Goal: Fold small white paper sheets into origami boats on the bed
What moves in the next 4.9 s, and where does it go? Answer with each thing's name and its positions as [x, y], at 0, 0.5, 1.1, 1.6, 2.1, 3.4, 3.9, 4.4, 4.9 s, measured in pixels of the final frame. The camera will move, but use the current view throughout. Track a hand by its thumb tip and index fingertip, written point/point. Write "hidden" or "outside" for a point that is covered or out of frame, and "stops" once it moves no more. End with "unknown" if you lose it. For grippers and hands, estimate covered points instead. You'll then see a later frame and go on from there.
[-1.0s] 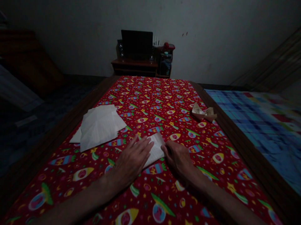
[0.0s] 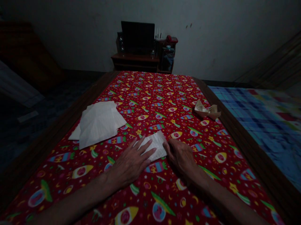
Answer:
white paper sheet: [152, 147] [159, 138] [161, 136] [158, 139] [157, 133] stops
left hand: [147, 159]/[155, 149] [145, 147]/[141, 143] [144, 140]/[149, 141] [141, 144]/[146, 146] [143, 140]/[140, 144] [161, 154]/[167, 142] [160, 152]/[166, 141] stops
right hand: [167, 144]/[169, 150] [177, 138]/[176, 143] [181, 145]/[175, 143] [175, 149]/[168, 147] [172, 139]/[174, 146] stops

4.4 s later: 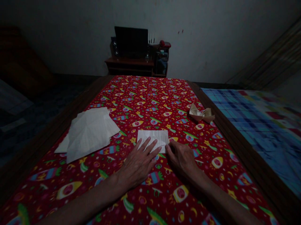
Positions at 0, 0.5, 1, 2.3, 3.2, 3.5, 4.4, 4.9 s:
white paper sheet: [153, 139] [153, 139] [153, 138] [153, 139] [152, 140] [153, 138] [157, 153] [157, 148]
left hand: [157, 161]/[162, 148] [156, 160]/[162, 148] [156, 159]/[161, 147] [156, 161]/[159, 149] [137, 158]/[142, 152] [139, 154]/[145, 145] [147, 165]/[151, 164] [146, 147]/[148, 136]
right hand: [168, 146]/[170, 151] [168, 145]/[171, 150] [168, 145]/[170, 150] [161, 163]/[158, 148] [156, 155]/[152, 152] [151, 154]/[147, 151] [171, 168]/[164, 167] [169, 151]/[168, 156]

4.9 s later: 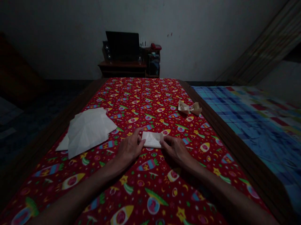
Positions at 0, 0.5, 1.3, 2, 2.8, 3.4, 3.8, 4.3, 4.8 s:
left hand: [142, 140]/[143, 130] [144, 138]/[145, 131] [156, 154]/[161, 143] [145, 157]/[149, 146] [141, 154]/[146, 146] [140, 151]/[148, 139] [141, 158]/[143, 159] [142, 153]/[140, 158] [142, 151]/[140, 155]
right hand: [162, 141]/[162, 146] [163, 140]/[166, 148] [166, 138]/[167, 144] [163, 164]/[159, 149] [165, 144]/[166, 141] [160, 149]/[159, 152] [157, 156]/[156, 158] [155, 151]/[157, 155] [161, 145]/[159, 149]

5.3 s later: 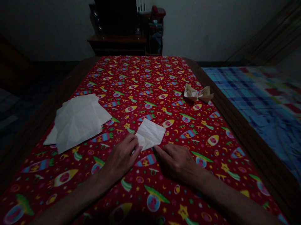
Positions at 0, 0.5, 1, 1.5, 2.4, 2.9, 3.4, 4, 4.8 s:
white paper sheet: [150, 134] [150, 135] [150, 134] [150, 133] [150, 134] [153, 143] [151, 138] [148, 137] [145, 135]
left hand: [140, 146]/[139, 149] [140, 146]/[138, 150] [139, 146]/[142, 144] [134, 155]/[152, 145] [145, 153]/[148, 145] [138, 141]/[146, 138] [131, 153]/[148, 144] [132, 155]/[146, 144] [134, 159]/[151, 148]
right hand: [162, 157]/[155, 148] [163, 156]/[155, 148] [162, 155]/[155, 149] [162, 154]/[155, 149] [162, 129]/[162, 122] [163, 156]/[159, 145] [162, 160]/[153, 153] [156, 144]/[155, 146] [152, 139]/[154, 140]

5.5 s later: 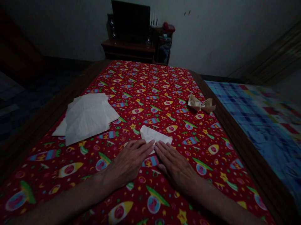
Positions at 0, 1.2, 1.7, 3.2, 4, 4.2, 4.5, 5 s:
left hand: [138, 158]/[155, 148] [151, 150]/[149, 151] [148, 139]/[152, 128] [148, 138]/[149, 133] [146, 135]/[146, 137] [143, 139]/[147, 138] [139, 146]/[151, 140] [143, 151]/[149, 138]
right hand: [161, 165]/[154, 149] [160, 145]/[164, 146] [164, 143]/[168, 140] [162, 143]/[164, 138] [163, 149]/[160, 147] [165, 152]/[160, 146] [164, 155]/[158, 147] [162, 158]/[161, 151]

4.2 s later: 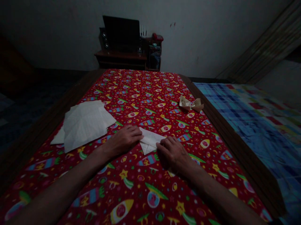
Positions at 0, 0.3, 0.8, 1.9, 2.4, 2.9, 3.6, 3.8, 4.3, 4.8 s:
white paper sheet: [150, 141] [150, 141] [151, 141] [151, 142] [148, 142] [151, 136] [150, 134] stops
left hand: [140, 140]/[144, 139] [136, 146]/[147, 141] [141, 151]/[146, 139] [143, 138]/[144, 134] [143, 135]/[143, 135] [143, 143]/[143, 144] [139, 135]/[136, 140] [139, 137]/[134, 141] [139, 136]/[141, 131] [141, 148]/[154, 139]
right hand: [161, 151]/[156, 145] [161, 153]/[155, 146] [159, 156]/[158, 149] [160, 145]/[163, 130] [159, 139]/[161, 140] [160, 141]/[161, 141] [163, 136]/[164, 140] stops

